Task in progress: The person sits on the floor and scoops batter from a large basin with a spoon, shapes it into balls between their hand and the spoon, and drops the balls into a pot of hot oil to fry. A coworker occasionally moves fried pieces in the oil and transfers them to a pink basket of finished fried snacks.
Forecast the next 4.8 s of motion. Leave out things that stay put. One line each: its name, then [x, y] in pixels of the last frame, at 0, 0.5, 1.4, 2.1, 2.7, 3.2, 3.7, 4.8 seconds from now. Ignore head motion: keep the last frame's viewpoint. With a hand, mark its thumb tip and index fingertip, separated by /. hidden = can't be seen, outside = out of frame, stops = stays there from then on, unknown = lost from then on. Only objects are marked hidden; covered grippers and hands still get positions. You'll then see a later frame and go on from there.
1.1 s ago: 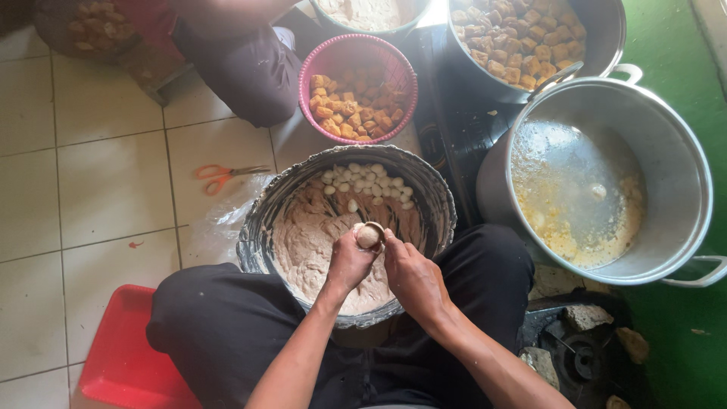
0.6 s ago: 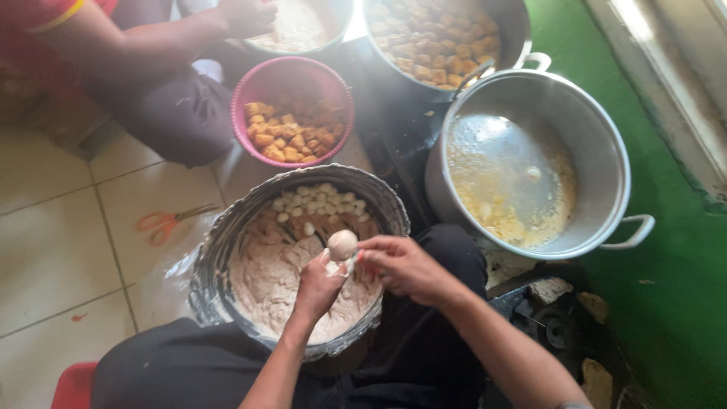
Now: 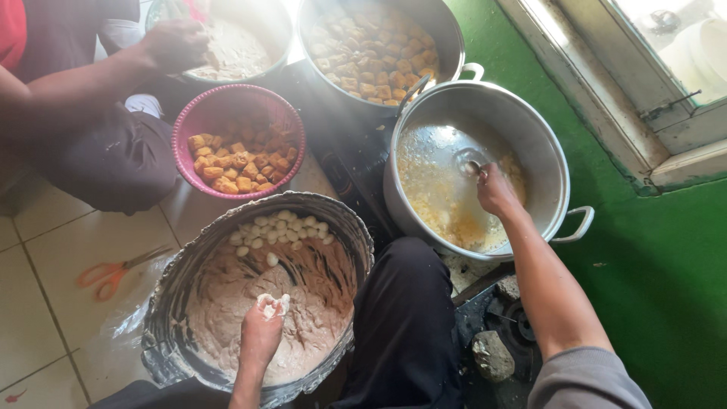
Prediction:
red-handled metal spoon: [473, 168] [491, 145] [306, 270] [300, 279] [418, 199] [478, 181] [500, 174] [311, 271]
batter ball: hidden hidden [296, 291] [296, 289] [405, 189] hidden hidden hidden
left hand: [285, 299]/[280, 304] [277, 261]/[276, 254] [317, 293]/[314, 286] [315, 287]/[308, 279] [299, 294]/[292, 299] [284, 284]/[279, 284] [261, 263]/[267, 247] [318, 285]/[306, 275]
right hand: [476, 169]/[482, 160] [494, 156]/[500, 143] [327, 288]/[321, 263] [317, 298]/[312, 278] [426, 206]/[417, 204] [478, 182]/[481, 172] [503, 198]/[511, 179] [328, 289]/[324, 265]

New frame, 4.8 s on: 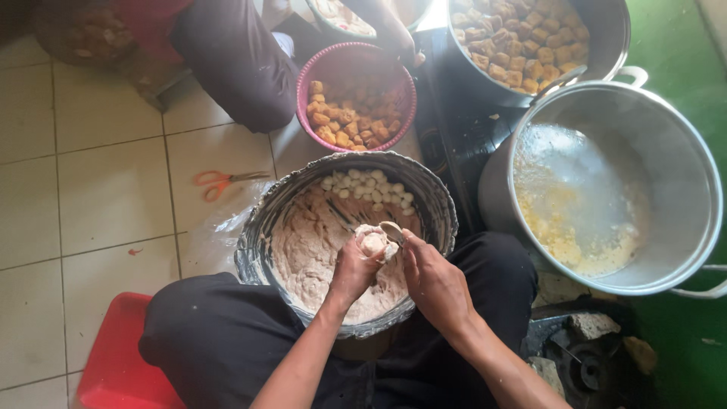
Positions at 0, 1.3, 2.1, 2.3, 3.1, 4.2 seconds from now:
red-handled metal spoon: [393, 232] [533, 193] [630, 174] [634, 180] [385, 228] [391, 244]
batter ball: [371, 243] [524, 179] hidden hidden hidden hidden
batter ball: hidden hidden hidden hidden [367, 254] [378, 243]
left hand: [390, 248]/[381, 235] [365, 251]/[354, 256] [344, 201]/[340, 191] [348, 208]/[352, 197] [384, 262]/[384, 251] [390, 250]/[389, 244]
right hand: [404, 253]/[406, 230] [540, 201]/[529, 200] [625, 191]/[637, 175] [633, 200]/[645, 188] [399, 251]/[400, 231] [392, 259]/[393, 250]

